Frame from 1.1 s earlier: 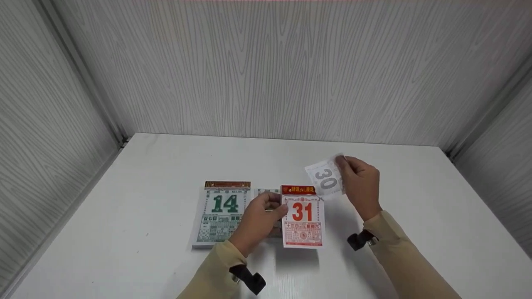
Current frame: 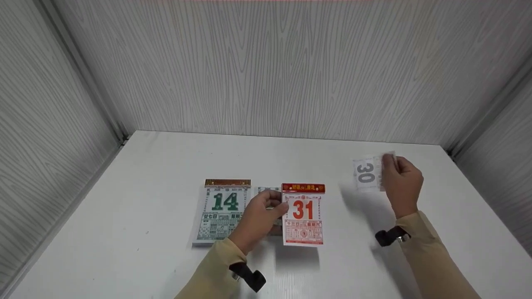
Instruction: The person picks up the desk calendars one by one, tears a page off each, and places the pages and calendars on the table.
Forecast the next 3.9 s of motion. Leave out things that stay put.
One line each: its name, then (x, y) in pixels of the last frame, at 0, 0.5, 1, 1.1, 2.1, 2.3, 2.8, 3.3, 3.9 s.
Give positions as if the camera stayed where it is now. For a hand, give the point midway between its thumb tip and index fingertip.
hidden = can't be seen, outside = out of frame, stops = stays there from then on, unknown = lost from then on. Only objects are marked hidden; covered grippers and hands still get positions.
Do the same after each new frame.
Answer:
small red tear-off calendar: (303, 215) (305, 213) (318, 212) (323, 214) (327, 211) (330, 211) (327, 213) (323, 207) (325, 207)
white calendar page numbered 30: (372, 172) (382, 179) (375, 180) (376, 180) (368, 183) (367, 184) (365, 187) (363, 191) (361, 193)
left hand: (284, 196) (287, 196) (300, 196) (306, 198) (321, 215) (323, 217) (327, 230) (329, 237) (326, 226)
right hand: (382, 155) (390, 163) (383, 163) (383, 162) (375, 164) (374, 164) (370, 167) (368, 170) (361, 172)

